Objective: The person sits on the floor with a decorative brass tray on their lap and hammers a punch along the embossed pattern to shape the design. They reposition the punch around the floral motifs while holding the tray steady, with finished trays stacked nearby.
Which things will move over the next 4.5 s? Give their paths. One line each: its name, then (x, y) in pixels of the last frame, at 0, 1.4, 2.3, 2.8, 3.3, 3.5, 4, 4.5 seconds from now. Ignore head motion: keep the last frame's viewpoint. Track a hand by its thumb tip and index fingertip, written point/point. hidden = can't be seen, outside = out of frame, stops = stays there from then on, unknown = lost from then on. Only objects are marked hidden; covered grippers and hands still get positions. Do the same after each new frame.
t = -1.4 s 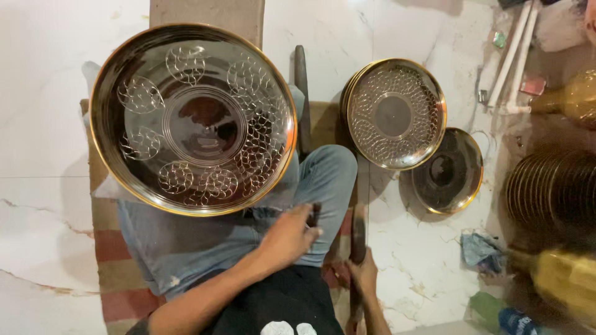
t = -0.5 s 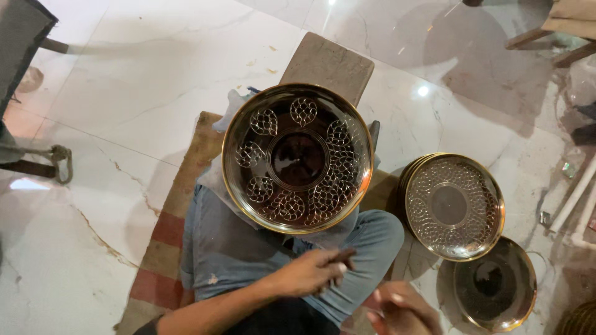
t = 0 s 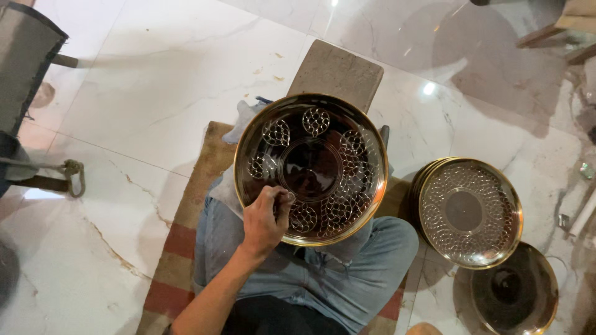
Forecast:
large dark brass tray with leaf motifs: (311, 169) (309, 165) (307, 158) (305, 159) (305, 160) stops
long wooden mallet stick: (424, 329) (398, 220) (318, 177) (376, 181) (353, 180) (365, 190) (374, 276) (377, 248)
small dark metal punch: (279, 200) (297, 194) (259, 202) (271, 194) (282, 194) (291, 195) (307, 213) (292, 201)
left hand: (292, 196)/(283, 190) (292, 212)/(301, 189) (272, 204)/(260, 199) (282, 202)/(270, 180) (284, 205)/(284, 182) (292, 208)/(295, 186) (300, 232)/(320, 219) (289, 217)/(298, 191)
right hand: outside (368, 230)/(401, 197) (326, 187)/(275, 154) (360, 186)/(331, 143) (355, 205)/(332, 156) (358, 211)/(350, 164) (350, 283)/(381, 255) (356, 258)/(387, 221)

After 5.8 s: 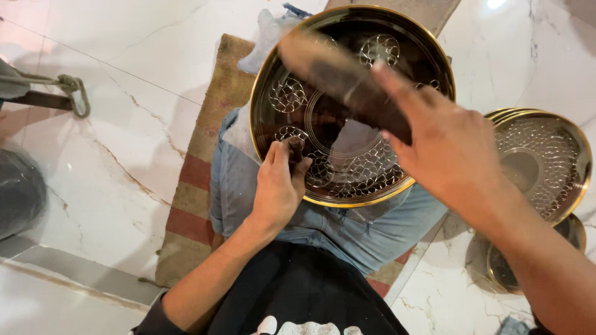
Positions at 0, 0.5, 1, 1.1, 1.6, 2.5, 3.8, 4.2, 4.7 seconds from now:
large dark brass tray with leaf motifs: (352, 106) (352, 108) (352, 111) (351, 112) (373, 112) (382, 100) (372, 105) (372, 105) (372, 95)
long wooden mallet stick: (405, 116) (394, 136) (408, 212) (389, 225) (410, 239) (463, 166) (425, 214) (428, 185) (423, 193)
small dark metal punch: (294, 152) (304, 152) (340, 167) (342, 174) (332, 149) (302, 145) (247, 124) (223, 163) (260, 137)
left hand: (305, 159)/(297, 142) (308, 160)/(307, 140) (333, 184)/(344, 167) (330, 191)/(346, 174) (327, 171)/(344, 137) (313, 158)/(303, 138) (273, 129)/(258, 109) (233, 157)/(221, 145) (277, 141)/(265, 118)
right hand: (386, 141)/(375, 69) (400, 169)/(374, 111) (385, 231)/(411, 192) (379, 237)/(411, 208) (382, 243)/(430, 211) (425, 179)/(402, 104) (407, 233)/(426, 174) (416, 189)/(376, 152) (410, 211)/(431, 164)

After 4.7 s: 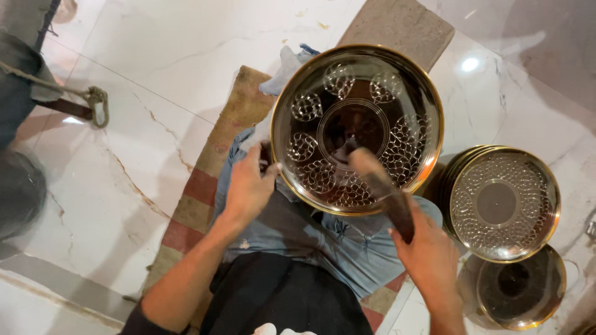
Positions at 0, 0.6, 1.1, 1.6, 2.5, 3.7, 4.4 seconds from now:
large dark brass tray with leaf motifs: (358, 129) (355, 131) (349, 135) (342, 134) (339, 136) stops
long wooden mallet stick: (400, 216) (413, 231) (421, 180) (396, 159) (384, 224) (388, 142) (424, 209)
small dark metal punch: (264, 160) (312, 160) (307, 162) (291, 166) (252, 149) (289, 172) (327, 172)
left hand: (279, 164)/(271, 145) (319, 175)/(322, 145) (309, 174)/(314, 150) (299, 167)/(290, 158) (271, 154)/(262, 143) (299, 173)/(292, 160) (326, 184)/(329, 169)
right hand: (389, 232)/(406, 192) (388, 244)/(414, 222) (398, 193)/(387, 132) (374, 160)/(328, 121) (357, 229)/(379, 217) (370, 158)/(323, 107) (406, 210)/(409, 158)

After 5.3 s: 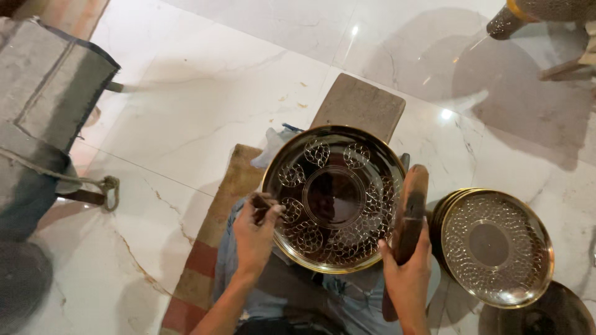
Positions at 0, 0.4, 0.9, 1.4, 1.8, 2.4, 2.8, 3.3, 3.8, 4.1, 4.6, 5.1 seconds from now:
long wooden mallet stick: (404, 242) (412, 241) (425, 231) (429, 219) (437, 255) (401, 272) (403, 223) (369, 206) (388, 222) (345, 203) (397, 224) (405, 289)
small dark metal punch: (263, 207) (286, 202) (240, 179) (264, 169) (236, 167) (301, 215) (306, 216) (287, 225) (284, 236) (282, 236) (300, 231) (328, 240)
left hand: (277, 205)/(272, 197) (299, 196)/(291, 189) (248, 173)/(246, 168) (273, 167)/(268, 162) (248, 168)/(240, 157) (311, 224)/(307, 198) (305, 228)/(312, 207) (295, 230)/(288, 214) (296, 237)/(286, 225) (294, 238)/(284, 226) (307, 239)/(306, 221) (325, 257)/(331, 238)
right hand: (382, 248)/(424, 222) (387, 250)/(424, 228) (397, 233)/(413, 222) (388, 222)/(412, 205) (391, 242)/(412, 228) (380, 282)/(406, 234) (377, 237)/(396, 188) (374, 222)/(334, 179) (373, 222)/(333, 186) (341, 220)/(324, 165) (386, 231)/(353, 188) (392, 297)/(403, 250)

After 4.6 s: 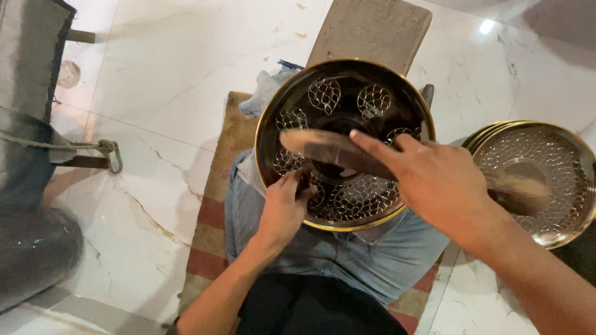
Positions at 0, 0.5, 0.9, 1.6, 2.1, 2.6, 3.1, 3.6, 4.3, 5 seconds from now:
long wooden mallet stick: (412, 167) (419, 233) (410, 243) (406, 235) (430, 191) (392, 176) (344, 176) (327, 159) (424, 172) (436, 214)
small dark metal punch: (304, 181) (336, 187) (339, 184) (255, 176) (313, 177) (306, 180) (285, 205) (283, 200) (301, 197) (344, 195)
left hand: (311, 188)/(310, 169) (332, 204)/(339, 184) (339, 200)/(345, 184) (271, 177)/(257, 163) (322, 188)/(318, 159) (311, 189)/(309, 174) (301, 201)/(289, 203) (299, 199)/(288, 197) (311, 198)/(304, 189) (345, 210)/(350, 190)
right hand: (399, 177)/(359, 128) (405, 241)/(420, 193) (403, 256)/(416, 213) (408, 239)/(366, 196) (416, 202)/(434, 148) (398, 185)/(373, 130) (355, 191)/(290, 162) (353, 172)/(300, 125) (382, 178)/(324, 145) (424, 234)/(443, 184)

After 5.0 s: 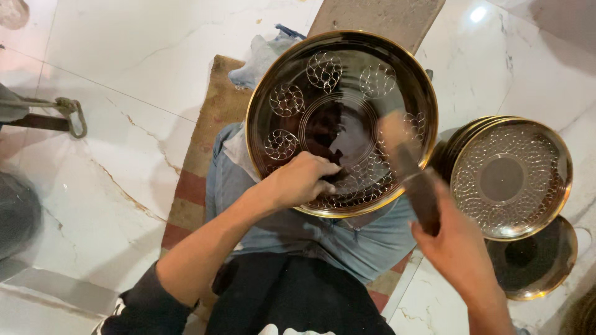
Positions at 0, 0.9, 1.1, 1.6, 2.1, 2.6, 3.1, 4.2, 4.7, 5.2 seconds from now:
long wooden mallet stick: (424, 200) (433, 174) (429, 185) (433, 169) (445, 177) (419, 255) (400, 268) (431, 231) (427, 140) (448, 191)
small dark metal punch: (333, 176) (294, 153) (323, 163) (317, 167) (344, 165) (368, 201) (370, 200) (335, 148) (318, 160) (341, 162)
left hand: (333, 191)/(340, 171) (316, 162)/(306, 144) (337, 172)/(328, 147) (334, 171)/(323, 156) (345, 179)/(352, 164) (355, 212)/(375, 200) (354, 211)/(381, 201) (346, 168)/(344, 141) (330, 169)/(322, 151) (328, 174)/(347, 155)
right hand: (410, 219)/(435, 170) (403, 187)/(455, 154) (416, 195)/(434, 149) (405, 176)/(387, 108) (437, 205)/(451, 145) (391, 256)/(429, 237) (372, 268)/(421, 257) (400, 242)/(448, 210) (394, 173)/(422, 104) (438, 211)/(435, 149)

